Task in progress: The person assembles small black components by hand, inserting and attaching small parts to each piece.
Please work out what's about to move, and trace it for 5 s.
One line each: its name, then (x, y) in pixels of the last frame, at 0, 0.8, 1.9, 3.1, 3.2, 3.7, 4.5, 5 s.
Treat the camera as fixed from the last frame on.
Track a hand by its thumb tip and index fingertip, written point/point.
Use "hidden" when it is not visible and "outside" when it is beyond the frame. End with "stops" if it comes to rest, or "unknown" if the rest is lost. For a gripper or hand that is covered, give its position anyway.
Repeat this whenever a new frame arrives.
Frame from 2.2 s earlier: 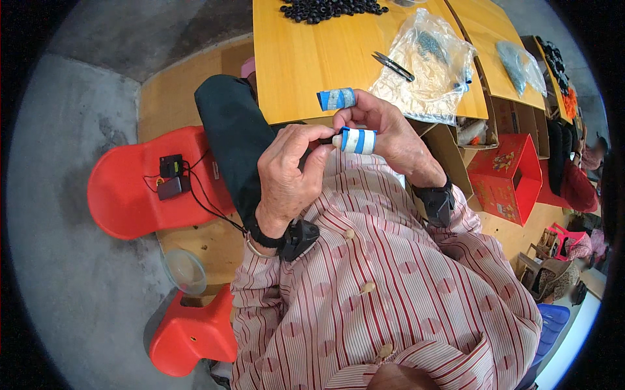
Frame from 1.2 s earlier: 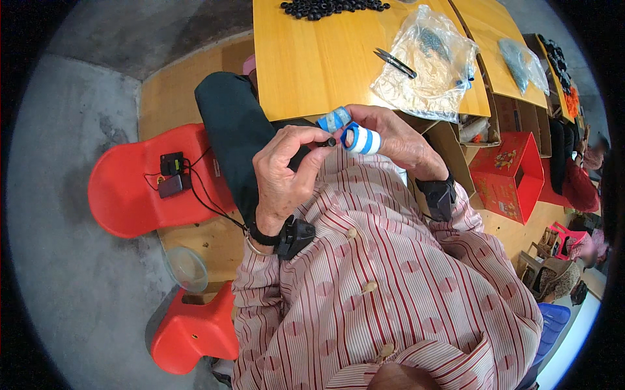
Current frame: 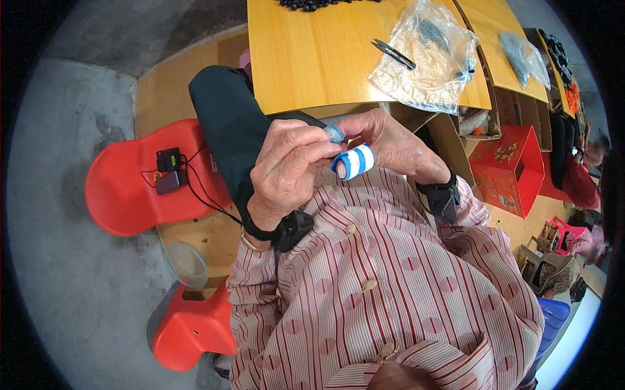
black plastic cord lock: (337, 149) (334, 151) (339, 155) hidden hidden hidden (338, 162) (337, 164)
left hand: (324, 154)/(332, 145) (315, 158)/(317, 139) (319, 165)/(334, 148) (316, 168)/(337, 149) (316, 168)/(336, 149) (320, 168)/(337, 150) (333, 196)/(325, 141) (350, 195)/(333, 141)
right hand: (335, 178)/(320, 154) (331, 184)/(334, 143) (327, 188)/(329, 152) (330, 172)/(325, 158) (329, 172)/(323, 157) (330, 174)/(325, 158) (333, 196)/(339, 160) (332, 192)/(343, 161)

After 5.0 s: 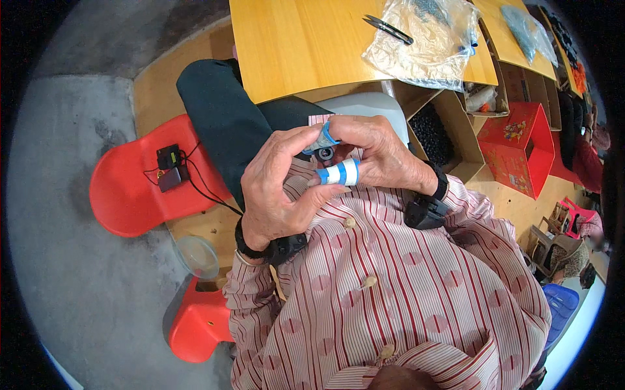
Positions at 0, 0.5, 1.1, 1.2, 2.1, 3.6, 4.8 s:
left hand: (341, 185)/(317, 129) (341, 187)/(318, 127) (339, 191)/(316, 130) (338, 191)/(317, 131) (335, 188)/(312, 130) (316, 167)/(318, 139) (323, 167)/(327, 150)
right hand: (321, 183)/(333, 148) (320, 182)/(329, 147) (320, 185)/(329, 150) (320, 186)/(332, 151) (318, 184)/(328, 148) (331, 170)/(311, 153) (343, 162)/(319, 153)

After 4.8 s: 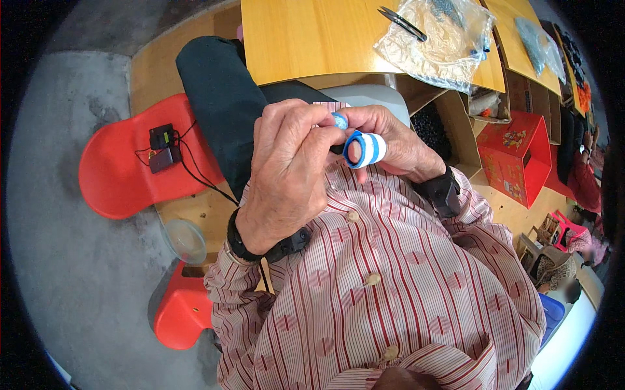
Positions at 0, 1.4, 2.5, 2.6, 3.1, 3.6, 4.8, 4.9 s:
black plastic cord lock: (338, 148) (328, 146) (327, 158) (329, 156) (330, 161) (331, 165) (328, 159) (326, 159)
left hand: (328, 154)/(335, 137) (319, 174)/(309, 127) (351, 195)/(329, 119) (352, 196)/(330, 120) (358, 206)/(334, 120) (352, 204)/(332, 124) stops
right hand: (351, 151)/(325, 139) (324, 176)/(332, 141) (323, 182)/(341, 149) (321, 184)/(343, 148) (326, 189)/(350, 150) (325, 193)/(342, 152) (324, 187)/(341, 147) (323, 189)/(336, 146)

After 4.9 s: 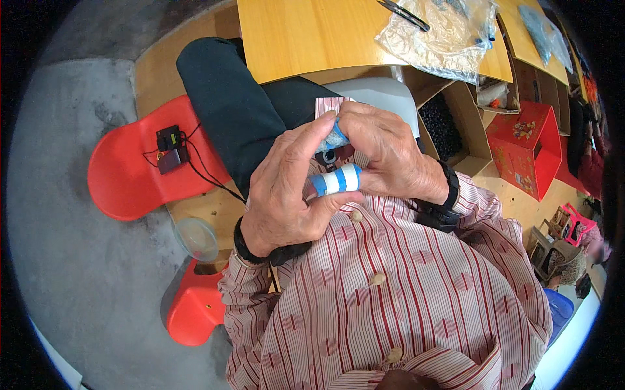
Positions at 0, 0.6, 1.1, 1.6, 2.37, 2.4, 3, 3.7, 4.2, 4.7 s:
black plastic cord lock: (328, 156) (328, 154) (330, 156) (329, 155) (337, 145) (342, 144) hidden hidden hidden hidden
left hand: (358, 198)/(331, 119) (357, 195)/(333, 116) (356, 189)/(332, 121) (354, 186)/(330, 122) (365, 183)/(340, 115) (365, 185)/(343, 114) (294, 130)/(295, 100) (299, 81)/(295, 79) (311, 44)/(310, 50) (308, 34)/(308, 40)
right hand: (327, 187)/(338, 143) (328, 182)/(345, 143) (328, 180)/(339, 143) (325, 179)/(339, 143) (331, 165)/(348, 135) (339, 163)/(355, 134) (480, 125)/(477, 112) (461, 46)/(461, 32) outside outside

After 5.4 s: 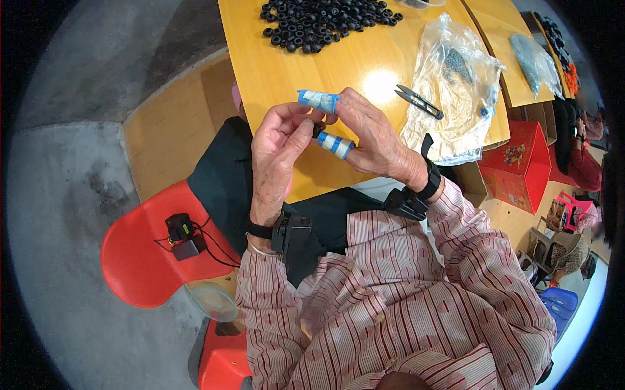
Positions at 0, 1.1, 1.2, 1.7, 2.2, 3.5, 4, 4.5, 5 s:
round black cord lock shell: (317, 128) (322, 139) (329, 139) (312, 142) (310, 142) (312, 139) (308, 141) (328, 142) (329, 141)
left hand: (306, 119)/(308, 105) (327, 149)/(325, 128) (329, 150)/(326, 131) (317, 150)/(311, 134) (314, 148)/(310, 134) (316, 146)/(311, 133) (315, 148)/(311, 133) (336, 154)/(324, 135) (343, 154)/(329, 138)
right hand: (328, 141)/(315, 105) (350, 151)/(343, 129) (353, 152)/(346, 133) (432, 111)/(431, 94) (460, 90)/(463, 81) (463, 93)/(465, 81) (454, 97)/(459, 86) (368, 145)/(365, 128) (356, 159)/(347, 141)

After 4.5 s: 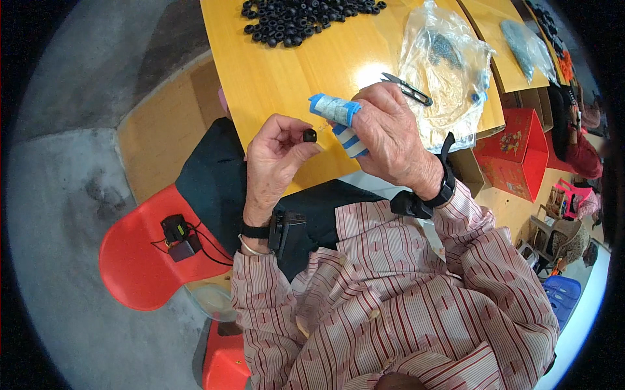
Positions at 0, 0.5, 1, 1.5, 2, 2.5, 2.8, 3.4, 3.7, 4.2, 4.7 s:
round black cord lock shell: (310, 136) (311, 134) (312, 133) (307, 128) (310, 129) (308, 128) (298, 123) (300, 127) (302, 126) (309, 127) hidden
small metal spring: hidden hidden (313, 134) (307, 129) (310, 130) (308, 129) (299, 125) (303, 127) hidden hidden hidden
small black plastic plunger: hidden hidden hidden hidden hidden hidden (322, 58) (314, 120) (313, 124) (314, 126) (317, 130)
left hand: (318, 147)/(306, 128) (326, 146)/(311, 131) (318, 145)/(310, 126) (310, 137)/(310, 122) (312, 137)/(313, 122) (311, 136)/(311, 121) (303, 131)/(301, 116) (311, 134)/(297, 119) (314, 136)/(297, 122) (319, 135)/(300, 124) unknown
right hand: (351, 136)/(345, 119) (338, 151)/(327, 133) (352, 135)/(329, 110) (355, 46)/(344, 30) (337, 39)/(320, 23) (334, 35)/(320, 23) (333, 56)/(327, 34) (323, 116)/(314, 93) (321, 121)/(313, 95) (321, 124)/(314, 97) (323, 126)/(316, 101)

